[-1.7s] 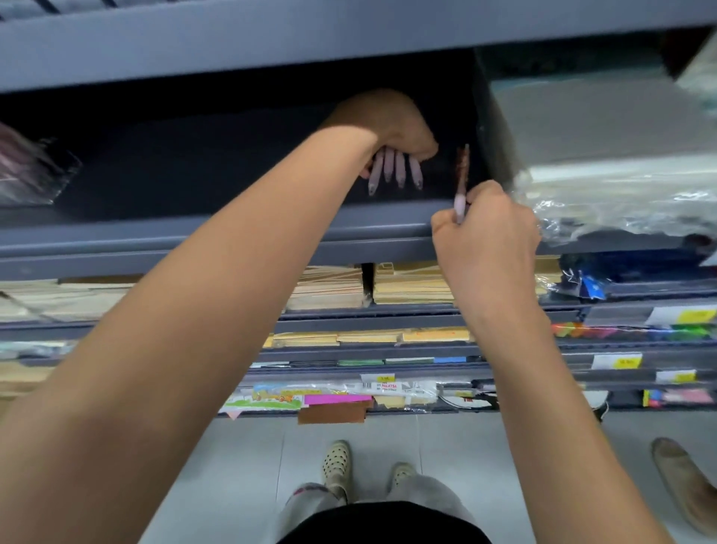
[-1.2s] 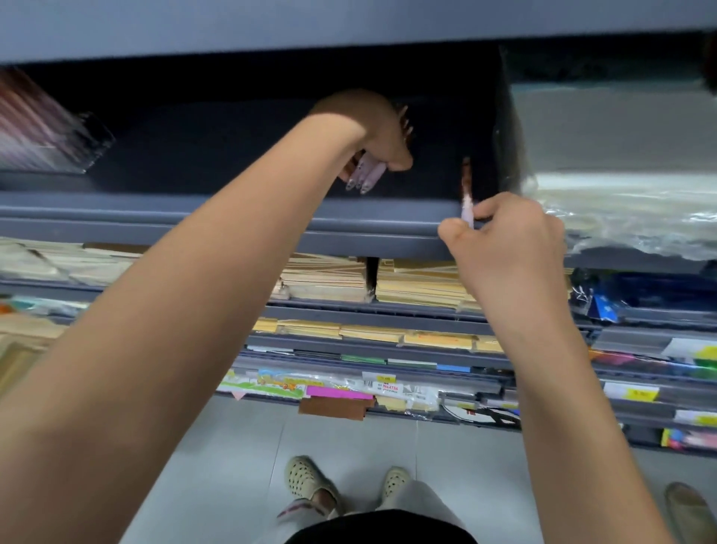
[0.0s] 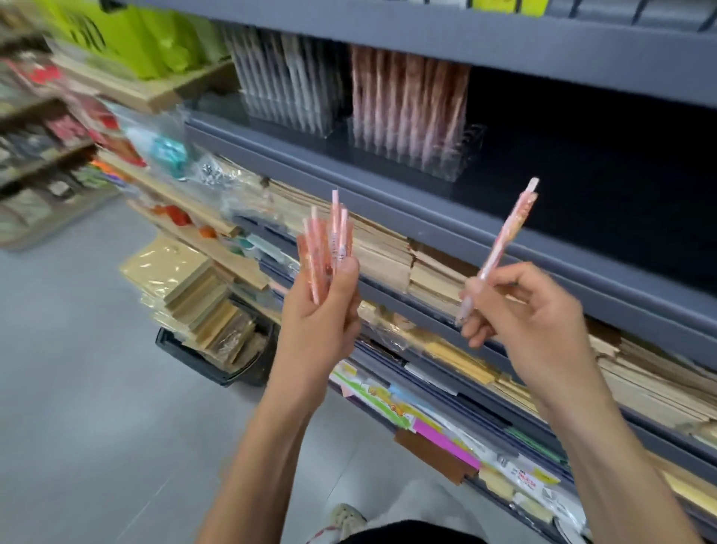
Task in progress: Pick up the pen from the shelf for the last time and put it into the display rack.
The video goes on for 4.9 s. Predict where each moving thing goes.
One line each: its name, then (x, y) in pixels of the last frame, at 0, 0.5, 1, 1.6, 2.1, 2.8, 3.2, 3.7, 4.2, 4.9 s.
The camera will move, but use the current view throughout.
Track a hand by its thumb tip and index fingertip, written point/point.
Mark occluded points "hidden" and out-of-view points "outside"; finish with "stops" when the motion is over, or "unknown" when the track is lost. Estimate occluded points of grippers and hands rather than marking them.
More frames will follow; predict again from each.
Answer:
pink pen: (500, 247) (472, 148) (486, 104) (468, 120) (436, 98) hidden hidden hidden hidden hidden
pink pen: (346, 249) (300, 177) (357, 154) (365, 156) (384, 171) (509, 107) (480, 110) (468, 112) hidden hidden
pink pen: (336, 233) (296, 172) (349, 138) (355, 140) (377, 145) (392, 148) (389, 152) (384, 153) (431, 148) (473, 112)
pink pen: (320, 247) (294, 173) (339, 148) (345, 149) (364, 157) (378, 157) (370, 158) (367, 151) (379, 147) (387, 148)
pink pen: (311, 260) (285, 171) (324, 151) (332, 153) (347, 158) (361, 161) (353, 161) (345, 155) (355, 156) (358, 158)
left hand: (356, 258)/(356, 282) (295, 179)/(314, 197) (349, 158)/(347, 172) (353, 165)/(355, 176) (369, 166)/(378, 190) (376, 169)/(396, 174) (368, 164)/(376, 171) (367, 156)/(375, 190) (373, 156)/(392, 170) (368, 160)/(385, 172)
right hand: (474, 281)/(471, 288) (457, 167)/(448, 167) (516, 120)/(496, 108) (489, 110)/(494, 107) (427, 146)/(420, 150) (545, 119)/(542, 97) (489, 74)/(510, 78) (487, 90)/(490, 108) (452, 133)/(445, 133) (489, 82)/(506, 77)

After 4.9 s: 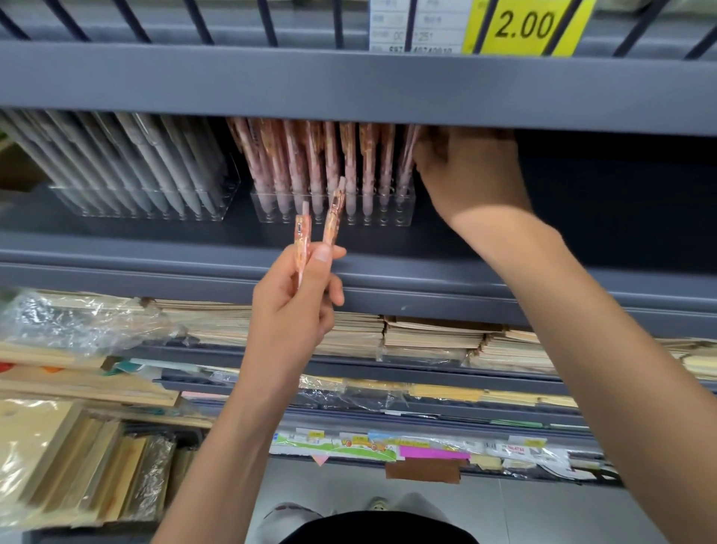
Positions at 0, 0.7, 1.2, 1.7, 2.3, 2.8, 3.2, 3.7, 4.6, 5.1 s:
pink pen: (333, 222) (359, 226) (453, 178) (419, 166) (406, 172) (407, 176) (409, 171) hidden hidden hidden
pink pen: (303, 247) (311, 250) (320, 230) (327, 233) (325, 234) (327, 221) (333, 220) (401, 200) (387, 168) (390, 168)
left hand: (318, 247)/(344, 253) (338, 252)/(338, 265) (314, 243)/(353, 251) (323, 244)/(351, 234) (307, 243)/(328, 235) (313, 258)/(316, 233) (312, 256)/(311, 237) (314, 261)/(319, 247) (311, 276)/(301, 246) (311, 276)/(302, 249)
right hand: (429, 123)/(434, 111) (415, 169)/(410, 184) (494, 159)/(490, 152) (445, 129)/(441, 145) (414, 123)/(424, 108) (407, 115)/(419, 109) (430, 127)/(432, 162) (422, 190)/(413, 183) (386, 116)/(397, 101) (394, 134)/(398, 137)

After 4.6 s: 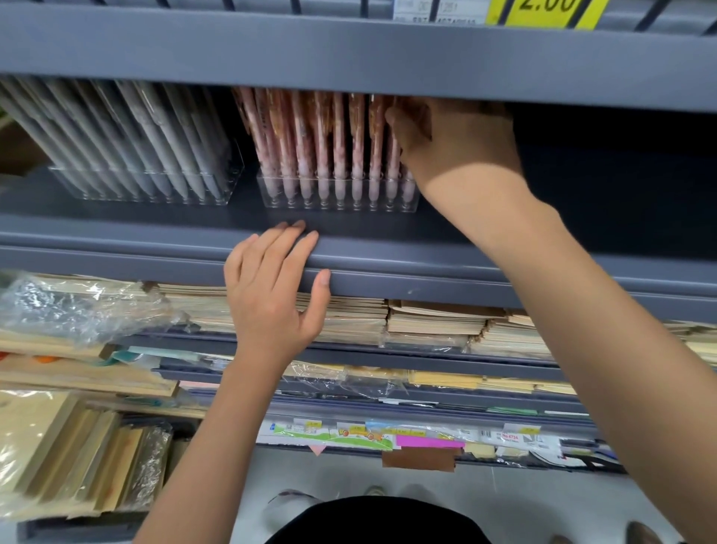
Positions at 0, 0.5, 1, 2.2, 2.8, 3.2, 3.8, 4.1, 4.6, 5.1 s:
pink pen: (394, 151) (399, 152) (417, 150) hidden hidden hidden hidden hidden hidden hidden
left hand: (318, 261)/(307, 230) (318, 260)/(308, 233) (254, 170)/(252, 157) (267, 167)/(264, 166) (268, 165)/(262, 166) (270, 165)/(262, 166) (277, 164)/(269, 164) (285, 158)/(278, 163) (279, 160)/(278, 163) (295, 163)/(303, 173)
right hand: (396, 97)/(406, 84) (404, 116)/(407, 120) (413, 178)/(413, 162) (411, 173)/(415, 176) stops

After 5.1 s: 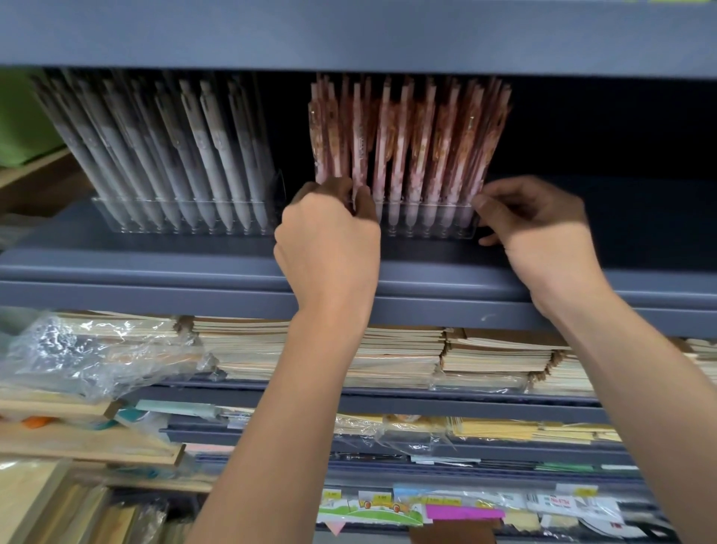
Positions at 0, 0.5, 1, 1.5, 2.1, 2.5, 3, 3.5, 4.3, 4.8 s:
left hand: (356, 185)/(360, 196) (360, 184)/(359, 191) (355, 184)/(357, 217) (362, 175)/(362, 180) (378, 173)/(379, 188) (378, 180)/(382, 191) (396, 178)/(398, 207) (400, 175)/(396, 182) (400, 176)/(399, 175) (406, 170)/(398, 179)

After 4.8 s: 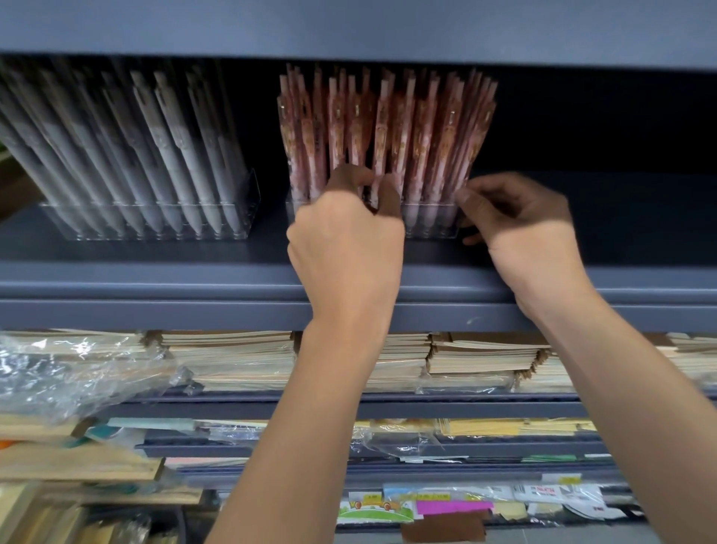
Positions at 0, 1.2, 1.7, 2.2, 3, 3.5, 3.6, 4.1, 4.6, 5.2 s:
left hand: (385, 169)/(377, 177) (424, 179)/(419, 180) (426, 175)/(416, 172) (445, 179)/(441, 178) (437, 178)/(440, 177) (320, 250)/(322, 252) (274, 276)/(272, 265) (68, 258)/(83, 256) (51, 175)/(32, 176) (48, 180)/(37, 180)
right hand: (462, 184)/(460, 186) (459, 191)/(458, 190) (462, 193)/(458, 190) (462, 195)/(457, 192) (463, 196)/(458, 190) (490, 177)/(483, 182) (480, 182)/(474, 198) (228, 245)/(237, 220) (219, 193)/(216, 183) (224, 190)/(227, 185)

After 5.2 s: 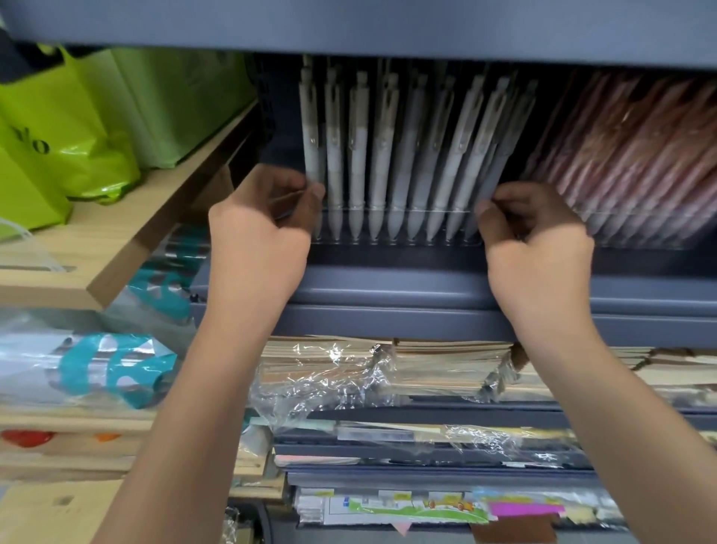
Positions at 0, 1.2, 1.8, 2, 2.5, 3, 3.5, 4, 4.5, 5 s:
left hand: (314, 184)/(304, 184) (326, 184)/(322, 180) (352, 183)/(352, 180) (350, 180)/(352, 180) (357, 175)/(351, 182) (357, 175)/(352, 183) (374, 181)/(372, 180) (376, 179)/(375, 180) (380, 180)/(377, 181) (407, 184)/(398, 181)

